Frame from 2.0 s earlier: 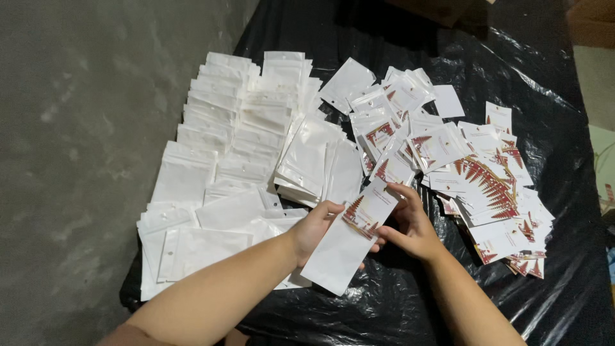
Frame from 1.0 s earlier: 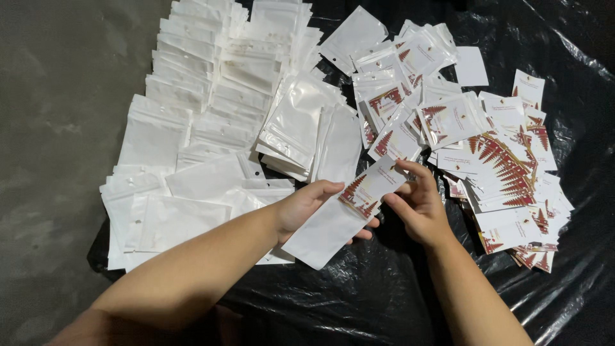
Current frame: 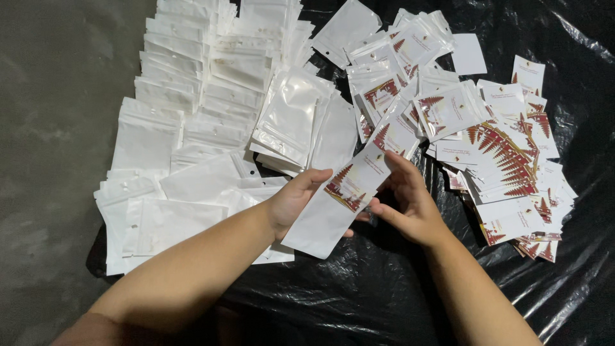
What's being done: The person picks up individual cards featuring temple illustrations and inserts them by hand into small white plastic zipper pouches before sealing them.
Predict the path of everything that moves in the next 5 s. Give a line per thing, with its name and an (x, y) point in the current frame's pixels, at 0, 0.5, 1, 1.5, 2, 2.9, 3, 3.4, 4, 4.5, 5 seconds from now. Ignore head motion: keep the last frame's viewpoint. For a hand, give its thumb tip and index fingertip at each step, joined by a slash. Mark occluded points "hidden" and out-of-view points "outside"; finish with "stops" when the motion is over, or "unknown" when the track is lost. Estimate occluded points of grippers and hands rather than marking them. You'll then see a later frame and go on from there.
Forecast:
white zipper pouch: (324, 217) (325, 215) (329, 217) (328, 222) (328, 225) (360, 216) (359, 215) (356, 229) stops
temple illustration card: (359, 179) (341, 203) (339, 209) (335, 219) (322, 234) (358, 226) (357, 225) (356, 239) stops
left hand: (336, 170)/(370, 189) (339, 173)/(369, 189) (334, 172)/(365, 189) (346, 184)/(368, 202) (352, 184)/(375, 203) (355, 201)/(359, 198) (351, 204)/(354, 194) (353, 204)/(345, 221) (354, 202)/(353, 221) (344, 197)/(363, 226) (337, 193)/(357, 224)
right hand: (371, 209)/(389, 152) (366, 214)/(365, 175) (365, 215)/(364, 181) (367, 223)/(367, 203) (353, 226)/(349, 214) (375, 199)/(375, 181) (373, 197)/(371, 181) (359, 206)/(358, 197) (359, 208)/(361, 212) (384, 196)/(374, 218) (382, 195)/(377, 219)

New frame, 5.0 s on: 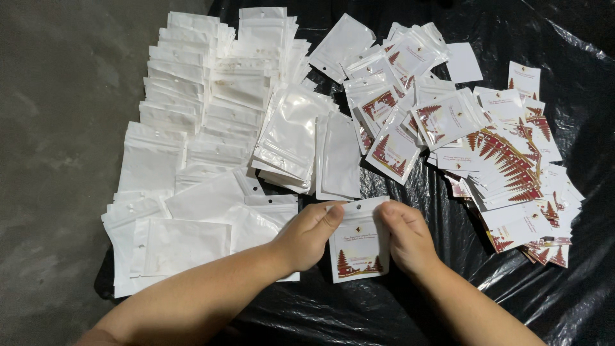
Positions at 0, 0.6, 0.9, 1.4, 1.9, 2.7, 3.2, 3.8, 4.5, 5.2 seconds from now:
white zipper pouch: (358, 240) (362, 184) (423, 117) stops
temple illustration card: (359, 249) (366, 194) (420, 123) stops
white zipper pouch: (339, 155) (339, 155) (339, 155) (344, 157) (271, 110) (374, 183) (384, 219) (355, 227) (353, 267) (343, 246)
white zipper pouch: hidden hidden hidden hidden (267, 115) (283, 126) stops
left hand: (338, 206)/(360, 235) (298, 185)/(323, 180) (330, 201)/(309, 205) (323, 188)/(310, 181) (222, 131)/(219, 115) (318, 182)/(308, 164) (342, 219)/(342, 203) (343, 212)/(327, 174) (356, 247)/(359, 208) (349, 226)/(354, 195)
right hand: (384, 205)/(380, 229) (400, 191)/(398, 191) (425, 171)/(464, 147) (387, 192)/(417, 159) (382, 193)/(397, 166) (405, 194)/(411, 167) (392, 196)/(397, 200) (397, 207)/(379, 187) (367, 220)/(367, 221) (367, 223)/(368, 218)

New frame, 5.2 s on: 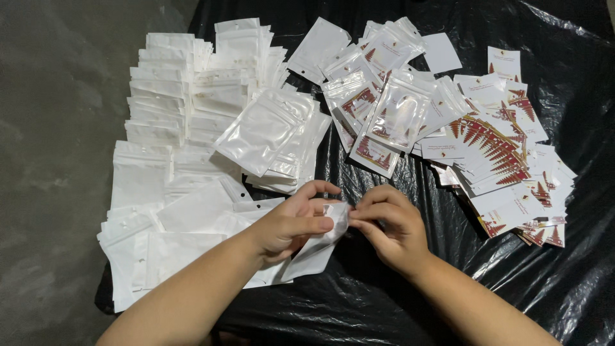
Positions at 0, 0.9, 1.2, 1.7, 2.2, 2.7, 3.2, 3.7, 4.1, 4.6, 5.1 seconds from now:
white zipper pouch: (317, 242) (307, 249) (309, 253) (312, 236) (309, 235) (309, 229) (307, 220) (304, 218) (299, 223) (296, 238) (301, 247)
temple illustration card: hidden hidden (443, 149) (442, 149) (416, 172) (424, 172) (364, 183) (361, 185) (384, 163) (368, 208) (374, 218)
left hand: (332, 224)/(338, 193) (336, 221)/(343, 209) (334, 221)/(339, 208) (328, 200)/(335, 194) (326, 199)/(334, 195) (321, 190)/(332, 192) (309, 172)/(331, 181) (305, 173)/(333, 182) (305, 163)/(347, 199) (318, 186)/(350, 219) (332, 212)/(347, 224)
right hand: (350, 220)/(350, 215) (348, 242)/(339, 236) (344, 241)/(331, 235) (398, 180)/(425, 147) (397, 190)/(425, 189) (438, 194)/(448, 159) (373, 198)/(372, 184) (371, 198)/(362, 181) (393, 178)/(395, 171) (379, 202)/(373, 194) (383, 211)/(372, 204)

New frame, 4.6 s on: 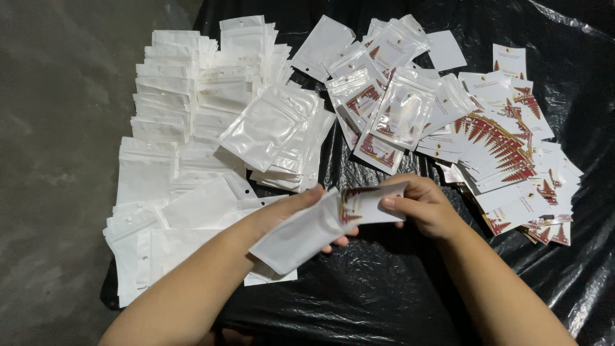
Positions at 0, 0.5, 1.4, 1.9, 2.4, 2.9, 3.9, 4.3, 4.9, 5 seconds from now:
white zipper pouch: (300, 234) (305, 243) (307, 248) (305, 246) (309, 241) (308, 241) (311, 233) stops
temple illustration card: (373, 204) (379, 214) (371, 221) (366, 214) (360, 203) (363, 209) (353, 185) (350, 182) stops
left hand: (323, 181)/(355, 215) (336, 208)/(351, 221) (340, 213)/(350, 221) (333, 204)/(355, 222) (330, 191)/(360, 214) (333, 197)/(360, 220) (319, 184)/(356, 197) (318, 182)/(353, 192) stops
right hand: (383, 199)/(378, 191) (388, 208)/(377, 201) (377, 212)/(365, 209) (379, 198)/(365, 189) (376, 193)/(364, 190) (380, 196)/(368, 190) (374, 205)/(378, 159) (367, 216)/(372, 153) (363, 228)/(371, 159) (362, 225)/(368, 156)

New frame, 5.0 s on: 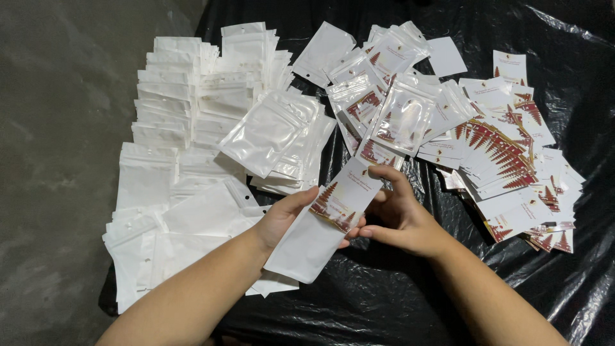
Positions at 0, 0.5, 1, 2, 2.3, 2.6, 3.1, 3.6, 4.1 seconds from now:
white zipper pouch: (309, 238) (308, 238) (306, 237) (311, 242) (322, 238) (357, 223) (350, 230) (351, 234) (346, 253)
temple illustration card: (347, 194) (337, 205) (326, 218) (306, 251) (318, 247) (357, 233) (352, 240) (351, 244) (344, 263)
left hand: (321, 190)/(353, 199) (322, 189)/(352, 201) (321, 190)/(353, 204) (325, 196)/(341, 221) (327, 192)/(351, 209) (334, 203)/(350, 197) (346, 223)/(343, 202) (343, 208)/(344, 211) (346, 227)/(344, 238)
right hand: (362, 234)/(368, 164) (360, 241)/(358, 173) (360, 248)/(350, 187) (344, 243)/(332, 229) (352, 227)/(345, 211) (372, 200)/(370, 178) (358, 205)/(352, 193) (359, 206)/(354, 202) (348, 232)/(351, 229)

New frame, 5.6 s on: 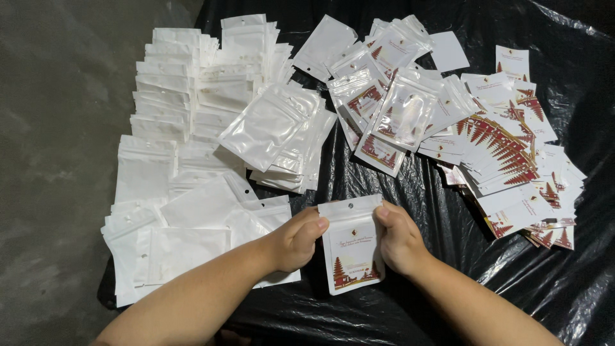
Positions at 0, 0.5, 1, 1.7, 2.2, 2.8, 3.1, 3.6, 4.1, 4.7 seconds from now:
white zipper pouch: (353, 244) (344, 221) (358, 166) (413, 126) stops
temple illustration card: (354, 255) (346, 231) (361, 176) (411, 134) stops
white zipper pouch: (264, 128) (264, 128) (264, 128) (290, 127) (357, 177) (324, 229) (319, 223) (319, 222) (325, 237) (329, 236)
white zipper pouch: hidden hidden hidden (302, 137) (323, 131) stops
left hand: (338, 208)/(335, 254) (322, 191)/(332, 222) (305, 203)/(302, 162) (267, 159)/(278, 142) (315, 181)/(295, 173) (324, 191)/(360, 212) (312, 186)/(354, 196) (311, 189)/(351, 196) (338, 213)/(356, 213) (341, 202)/(364, 219)
right hand: (374, 204)/(370, 227) (353, 225)/(344, 227) (388, 189)/(387, 190) (421, 170)/(415, 146) (413, 175)/(410, 152) (367, 207)/(367, 190) (366, 210)/(363, 188) (360, 213)/(359, 187) (365, 227)/(352, 234) (380, 213)/(339, 220)

